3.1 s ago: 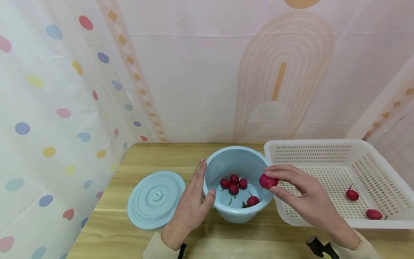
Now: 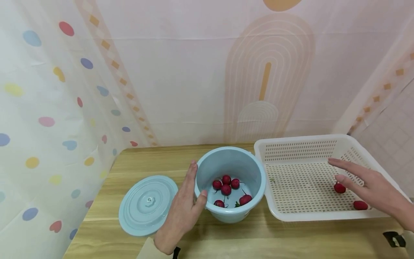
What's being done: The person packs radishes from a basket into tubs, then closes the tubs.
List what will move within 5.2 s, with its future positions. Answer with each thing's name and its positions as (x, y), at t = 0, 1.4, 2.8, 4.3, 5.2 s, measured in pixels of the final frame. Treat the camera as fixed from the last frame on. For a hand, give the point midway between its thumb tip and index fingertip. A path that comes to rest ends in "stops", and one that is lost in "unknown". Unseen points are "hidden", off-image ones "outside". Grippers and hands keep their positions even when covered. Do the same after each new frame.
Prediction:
round red radish: (340, 188) (338, 188) (336, 174) (321, 170) (285, 175)
right hand: (321, 167) (324, 185) (325, 174) (313, 169) (277, 177)

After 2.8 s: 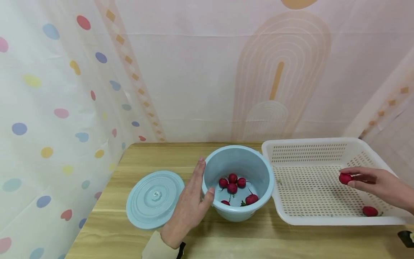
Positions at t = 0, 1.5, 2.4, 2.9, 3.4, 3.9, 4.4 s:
round red radish: (345, 178) (330, 173) (292, 177) (259, 183) (241, 191) (246, 196) (250, 201)
right hand: (334, 178) (322, 172) (284, 179) (250, 184) (230, 190) (231, 193) (255, 191)

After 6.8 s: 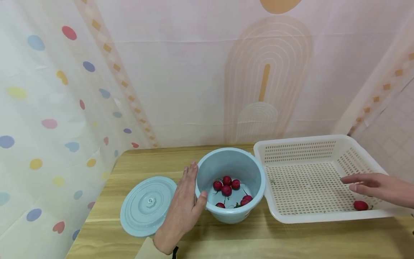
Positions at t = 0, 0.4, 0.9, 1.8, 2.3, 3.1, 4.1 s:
oval red radish: (361, 205) (361, 205) (347, 205) (338, 206) (337, 205) (328, 184) (289, 174)
right hand: (335, 183) (330, 185) (327, 183) (321, 201) (322, 202) (317, 183) (282, 177)

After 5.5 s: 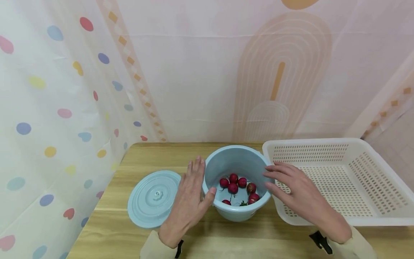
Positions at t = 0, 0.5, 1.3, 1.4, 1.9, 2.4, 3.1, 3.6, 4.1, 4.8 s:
light blue tub lid: (157, 198) (157, 198) (157, 198) (157, 198) (157, 198) (157, 198) (158, 197) (155, 196) (148, 195) (141, 190)
left hand: (200, 173) (191, 174) (132, 178) (128, 180) (118, 186) (121, 189) (126, 189) (123, 187) (114, 192) (109, 185)
right hand: (254, 180) (254, 180) (207, 197) (198, 202) (163, 221) (161, 201) (170, 193) (168, 189) (163, 190) (158, 189)

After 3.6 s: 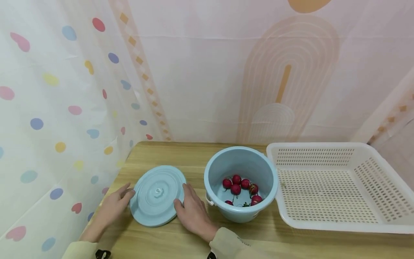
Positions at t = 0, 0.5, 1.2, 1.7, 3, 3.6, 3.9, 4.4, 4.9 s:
light blue tub lid: (158, 195) (151, 194) (145, 189) (151, 185) (204, 181) (223, 179) (233, 176) (240, 174) (240, 176)
left hand: (124, 185) (115, 189) (110, 182) (113, 178) (158, 176) (177, 173) (187, 172) (196, 169) (197, 170)
right hand: (171, 189) (166, 189) (162, 188) (170, 187) (230, 175) (251, 171) (260, 168) (266, 167) (266, 168)

